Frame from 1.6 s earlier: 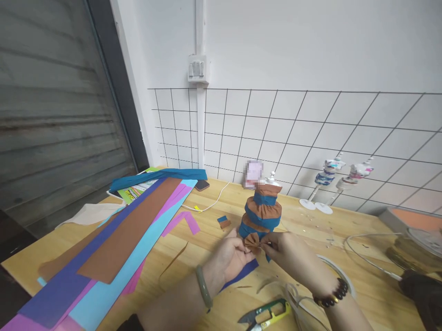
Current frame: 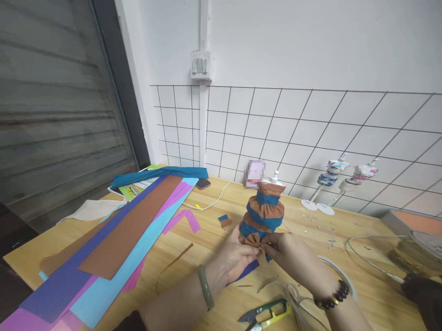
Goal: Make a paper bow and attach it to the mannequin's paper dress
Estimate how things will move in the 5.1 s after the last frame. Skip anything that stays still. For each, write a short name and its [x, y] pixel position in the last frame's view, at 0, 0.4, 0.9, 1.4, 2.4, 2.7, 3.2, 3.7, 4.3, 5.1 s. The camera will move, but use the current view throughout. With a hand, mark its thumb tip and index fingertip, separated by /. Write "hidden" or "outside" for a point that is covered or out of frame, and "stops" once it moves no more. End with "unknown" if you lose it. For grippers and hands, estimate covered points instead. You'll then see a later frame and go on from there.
left hand: [261, 256]/[255, 226] [261, 255]/[254, 226] [262, 253]/[255, 228] [261, 252]/[255, 227] [261, 250]/[254, 227] [261, 248]/[254, 228] [260, 248]/[252, 230] [261, 248]/[252, 225] [262, 245]/[252, 226] [260, 244]/[252, 224]
right hand: [267, 244]/[265, 257] [267, 242]/[265, 255] [267, 244]/[263, 254] [266, 244]/[263, 254] [265, 244]/[264, 255] [265, 244]/[263, 254] [264, 243]/[262, 246] [265, 239]/[271, 241] [265, 241]/[272, 247] [276, 252]/[289, 266]

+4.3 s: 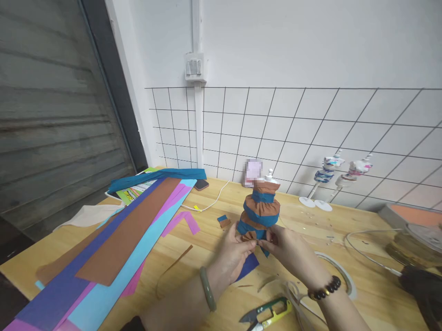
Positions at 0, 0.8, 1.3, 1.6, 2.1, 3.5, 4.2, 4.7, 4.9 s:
left hand: [260, 244]/[250, 225] [258, 243]/[250, 224] [256, 243]/[249, 221] [256, 241]/[250, 222] [256, 240]/[250, 225] [256, 240]/[250, 226] [256, 240]/[250, 227] [251, 245]/[247, 221] [242, 229]/[237, 215]
right hand: [264, 240]/[271, 246] [275, 250]/[288, 264] [273, 234]/[274, 236] [269, 232]/[266, 234] [269, 229]/[264, 225] [272, 225]/[269, 219] stops

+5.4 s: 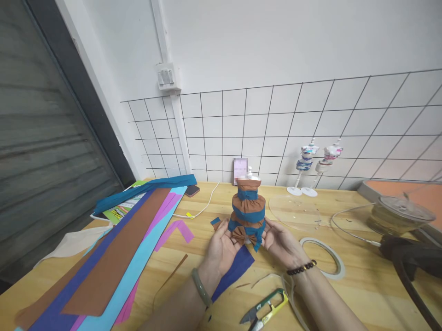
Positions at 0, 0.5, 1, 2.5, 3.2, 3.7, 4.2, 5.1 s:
thin white tape roll with loose backing strip: [294, 298] [294, 298] [294, 298] [303, 291] [296, 293] [291, 296] [291, 290] [275, 270]
left hand: [229, 221]/[235, 218] [232, 223]/[231, 215] [233, 222]/[233, 214] [250, 240]/[236, 215] [290, 289]/[287, 266] [312, 327]/outside [306, 309]/[314, 319] [300, 305]/[296, 305]
right hand: [262, 219]/[260, 215] [262, 219]/[258, 213] [262, 220]/[259, 213] [290, 204]/[296, 206] [304, 204]/[305, 205] [301, 207]/[303, 208] [308, 203]/[311, 204] [308, 299]/[297, 303]

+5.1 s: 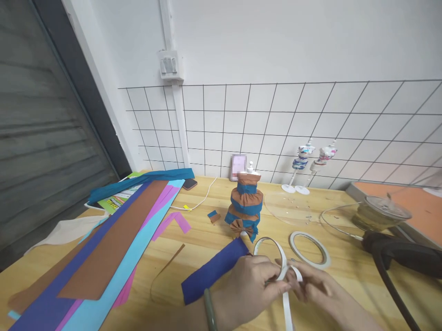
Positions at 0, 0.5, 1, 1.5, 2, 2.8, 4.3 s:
short dark blue paper strip: [215, 268] [215, 268] [225, 265] [221, 267] [223, 265] [239, 278] [248, 263]
thin white tape roll with loose backing strip: [270, 258] [289, 251] [343, 276] [345, 281] stops
left hand: [291, 289]/[286, 289] [279, 283]/[280, 278] [227, 259]/[223, 258] [223, 274]/[220, 261] [225, 259]/[222, 254] [239, 279]/[243, 274] [225, 264]/[228, 249]
right hand: [299, 283]/[288, 288] [293, 259]/[288, 260] [327, 270]/[334, 290] [272, 270]/[269, 249] [268, 269]/[257, 257] [260, 276]/[259, 247] [279, 261]/[278, 246]

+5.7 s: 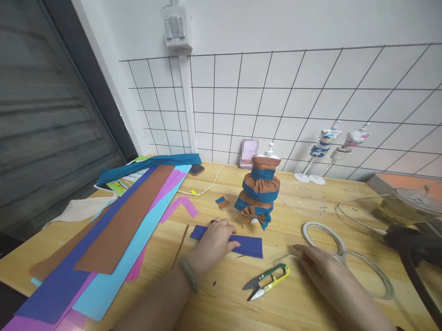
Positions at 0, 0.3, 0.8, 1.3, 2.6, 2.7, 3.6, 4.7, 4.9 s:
short dark blue paper strip: [230, 242] [222, 240] [214, 245] [221, 259] [236, 265] [236, 266] [238, 272] [227, 256] [209, 230]
yellow and green thread snips: [268, 280] [268, 280] [261, 276] [265, 273] [289, 263] [290, 264] [287, 264] [268, 262] [272, 263]
left hand: [240, 247]/[238, 237] [231, 239]/[228, 239] [230, 242]/[232, 216] [241, 253]/[253, 234] [251, 267]/[260, 239] [253, 268]/[260, 240] [257, 276]/[266, 245] [239, 256]/[242, 241] [220, 224]/[217, 214]
right hand: [304, 259]/[293, 250] [324, 248]/[325, 236] [269, 281]/[257, 282] [267, 278]/[259, 280] [288, 254]/[292, 282] [287, 253]/[291, 282] [285, 251]/[290, 276] [270, 257]/[264, 260] [264, 236]/[264, 237]

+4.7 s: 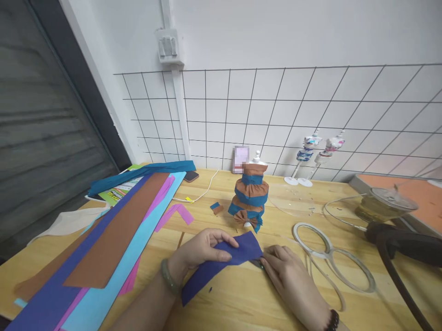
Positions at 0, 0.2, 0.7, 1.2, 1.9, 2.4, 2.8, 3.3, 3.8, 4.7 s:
brown paper bow: [245, 218] [245, 218] [239, 217] [237, 203] [233, 202] stops
mini mannequin in brown and teal paper dress: [251, 193] [251, 193] [246, 191] [244, 182] [240, 179] stops
short dark blue paper strip: [221, 260] [204, 236] [194, 229] [194, 229] [198, 236] [225, 268] [241, 250] [241, 232] stops
left hand: [232, 259]/[236, 245] [214, 229]/[211, 220] [201, 212]/[199, 203] [199, 210]/[200, 200] [210, 218]/[211, 210] [240, 261]/[243, 264] [236, 257]/[239, 253] [222, 227]/[216, 225] [221, 222]/[217, 225] [218, 220]/[216, 227]
right hand: [263, 259]/[258, 263] [257, 239]/[257, 240] [243, 218]/[245, 221] [239, 208]/[240, 203] [250, 216]/[247, 218] [243, 261]/[240, 252] [263, 238]/[264, 247] [269, 231]/[267, 239] [269, 232]/[268, 241] [268, 231]/[272, 247]

